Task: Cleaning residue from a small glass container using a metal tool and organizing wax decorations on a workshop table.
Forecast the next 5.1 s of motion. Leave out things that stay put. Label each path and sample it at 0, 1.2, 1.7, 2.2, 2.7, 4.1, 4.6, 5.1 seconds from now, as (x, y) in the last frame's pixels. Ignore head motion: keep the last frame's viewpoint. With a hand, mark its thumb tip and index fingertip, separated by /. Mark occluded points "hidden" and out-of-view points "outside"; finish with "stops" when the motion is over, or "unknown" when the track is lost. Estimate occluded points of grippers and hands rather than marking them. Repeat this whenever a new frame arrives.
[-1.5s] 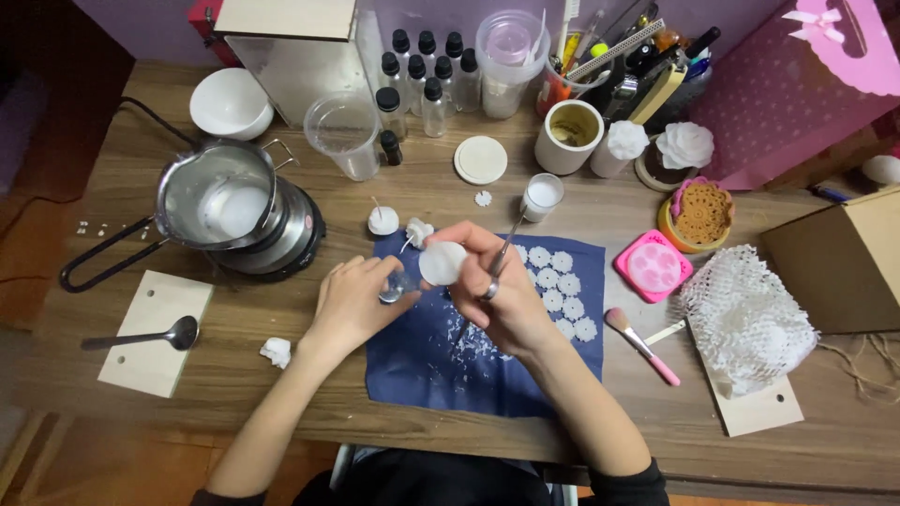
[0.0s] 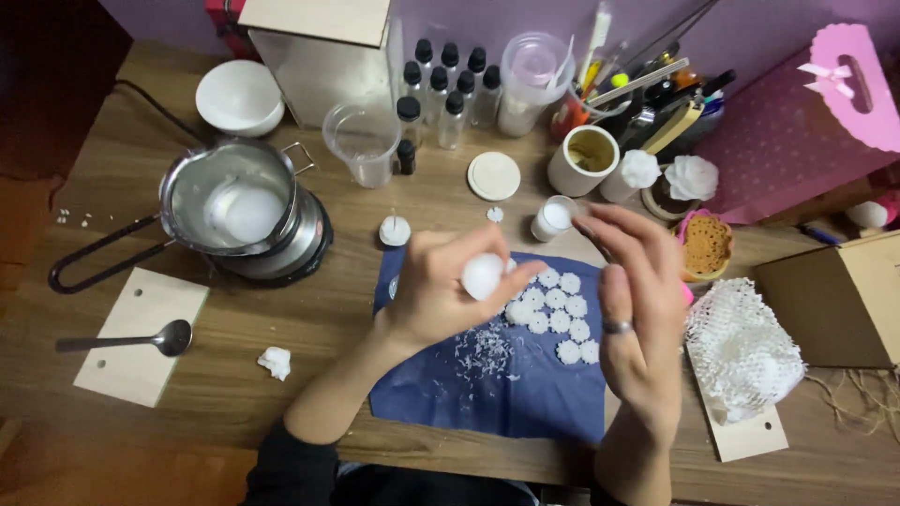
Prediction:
round white wax piece: (482, 275) (495, 298) (498, 315) (500, 318) (500, 320) (498, 307) stops
thin double-ended metal spatula: hidden (662, 335) (683, 350) (686, 358) (680, 349) (675, 352) (672, 360) (666, 364)
left hand: (531, 263)/(496, 271) (559, 306)/(506, 290) (545, 326)/(497, 313) (547, 332)/(499, 315) (544, 329)/(502, 314) (549, 289)/(498, 300) (548, 282)/(495, 297) (545, 276)/(494, 299)
right hand: (619, 265)/(579, 217) (633, 294)/(588, 299) (596, 303)/(564, 329) (562, 301)/(555, 326) (584, 296)/(551, 313) (605, 304)/(560, 302) (621, 306)/(558, 307) (617, 309)/(557, 312)

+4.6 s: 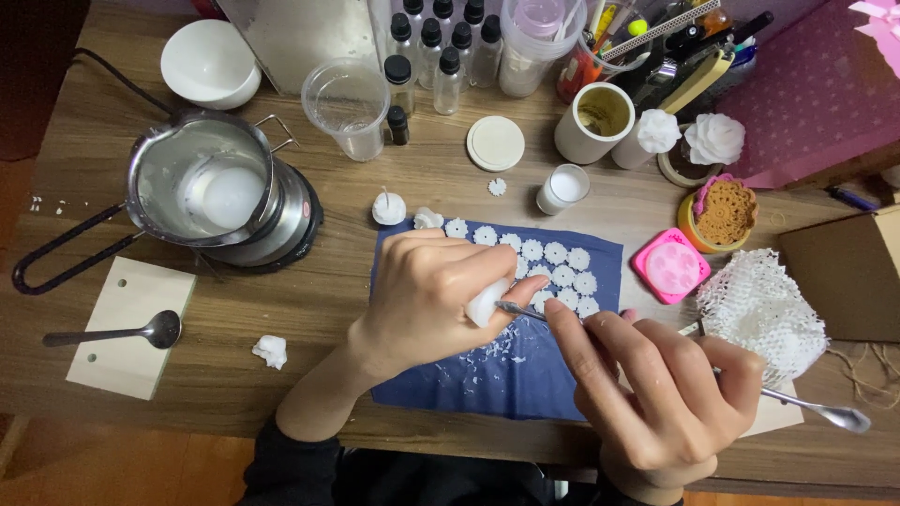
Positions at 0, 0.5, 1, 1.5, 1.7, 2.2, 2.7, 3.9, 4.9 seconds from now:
thin double-ended metal spatula: (682, 364) (675, 368) (669, 372) (667, 380) (664, 380) (654, 377) (654, 373) (658, 352) (672, 345)
left hand: (542, 274)/(483, 293) (538, 268)/(482, 295) (538, 262)/(485, 287) (530, 261)/(486, 284) (520, 267)/(487, 282) (487, 278)/(473, 291) (490, 292)/(473, 293) (487, 300)/(478, 292) (498, 307)/(477, 303)
right hand: (624, 302)/(552, 303) (619, 305)/(551, 308) (603, 317)/(550, 308) (588, 315)/(546, 311) (574, 316)/(543, 310) (595, 315)/(537, 314) (604, 315)/(532, 313) (548, 303)/(539, 314) (561, 305)/(549, 316)

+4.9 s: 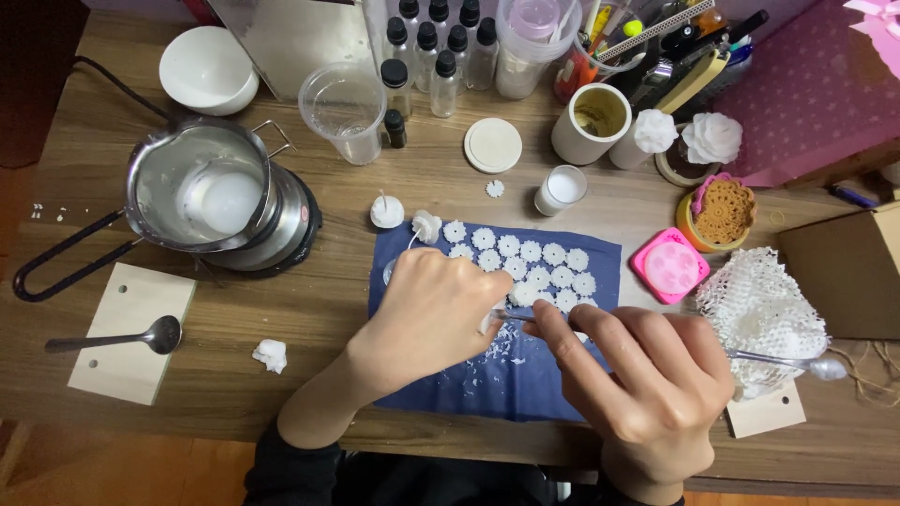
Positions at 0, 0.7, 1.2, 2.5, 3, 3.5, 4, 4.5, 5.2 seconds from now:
round white wax piece: (491, 318) (487, 314) (485, 310) (470, 310) (473, 282) (481, 297) (467, 298) (457, 300) (447, 304)
thin double-ended metal spatula: (667, 344) (656, 342) (655, 342) (672, 356) (725, 352) (693, 403) (588, 389) (667, 391) (697, 355)
left hand: (496, 309)/(475, 305) (497, 299)/(481, 298) (501, 293)/(478, 299) (529, 285)/(481, 307) (521, 247)/(470, 278) (549, 278)/(492, 289) (542, 282)/(489, 295) (541, 283)/(486, 294) (524, 293)/(525, 285)
right hand: (555, 306)/(545, 317) (548, 301)/(549, 303) (547, 301)/(552, 303) (621, 325)/(612, 320) (848, 366)/(826, 402) (764, 445)/(683, 377) (599, 415)/(617, 431) (641, 395)/(628, 395) (734, 383)/(672, 340)

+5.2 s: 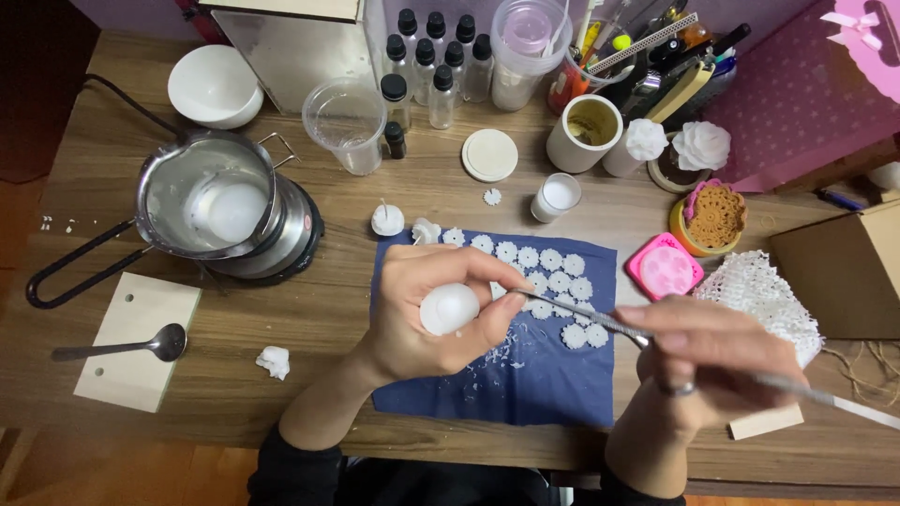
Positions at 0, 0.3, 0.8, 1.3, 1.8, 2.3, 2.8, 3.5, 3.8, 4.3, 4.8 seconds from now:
round white wax piece: (449, 308) (452, 301) (460, 317) (460, 319) (455, 318) (443, 301) (443, 300) (447, 315) (443, 318) (452, 330) (452, 323)
thin double-ended metal spatula: (689, 354) (690, 318) (709, 293) (702, 333) (667, 266) hidden hidden hidden hidden hidden hidden
left hand: (522, 297)/(523, 289) (516, 283)/(523, 273) (548, 319)/(538, 289) (526, 292)/(539, 286) (521, 301)/(535, 298) (507, 283)/(501, 285) (504, 275)/(524, 272) (517, 301)/(534, 299) (516, 303)/(530, 305) (523, 318)/(536, 324) (532, 319)/(545, 322)
right hand: (725, 380)/(665, 340) (673, 319)/(668, 308) (713, 286)/(688, 287) (705, 340)/(712, 329) (678, 250)/(666, 245) (743, 204)/(756, 179) (519, 282)/(497, 298) (527, 303)/(508, 312) (530, 307)/(504, 315) (520, 324)/(519, 340) (541, 321)/(525, 324)

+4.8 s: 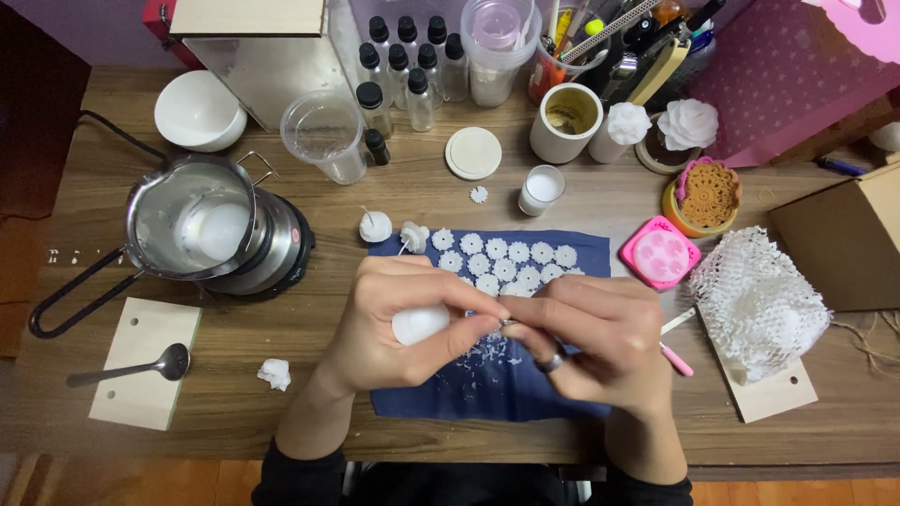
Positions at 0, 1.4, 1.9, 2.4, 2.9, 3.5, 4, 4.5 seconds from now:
round white wax piece: (419, 325) (450, 324) (438, 310) hidden hidden hidden hidden hidden
thin double-ended metal spatula: hidden (581, 359) (541, 308) (513, 297) (491, 310) (523, 308) (531, 301) (470, 291)
left hand: (499, 315)/(512, 317) (512, 282)/(460, 312) (508, 303)/(487, 304) (441, 330)/(451, 325) (491, 320)/(500, 290) (519, 322)/(526, 306) (522, 316)/(531, 293) (490, 290)/(510, 307)
right hand: (511, 317)/(498, 320) (548, 336)/(505, 303) (559, 317)/(552, 320) (512, 307)/(513, 307) (499, 312)/(487, 315) (556, 288)/(554, 279) (565, 274)/(559, 274) (623, 346)/(556, 331)

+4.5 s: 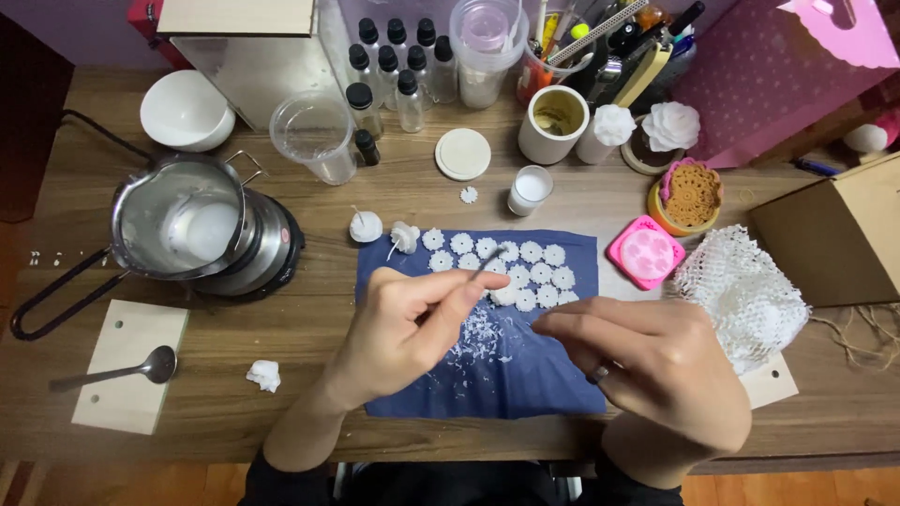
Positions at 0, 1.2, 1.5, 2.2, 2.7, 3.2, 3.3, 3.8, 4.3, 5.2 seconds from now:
thin double-ended metal spatula: (457, 288) (404, 309) (391, 314) (376, 335) (384, 336) (398, 332) (395, 340) (464, 334) (470, 314) (619, 303)
left hand: (477, 287)/(497, 304) (468, 282)/(483, 273) (468, 295)/(471, 276) (470, 314)/(470, 295) (465, 318)/(466, 305) (458, 313)/(460, 297) (468, 322)/(470, 305) (486, 337)/(478, 310) (482, 311)/(469, 277) (470, 335)/(466, 271)
right hand: (608, 341)/(543, 327) (525, 258)/(521, 280) (578, 285)/(543, 300) (508, 316)/(505, 295) (540, 313)/(533, 295) (564, 384)/(562, 366) (521, 340)/(522, 328) (538, 320)/(514, 329) (514, 306)/(502, 300) (533, 331)/(509, 324)

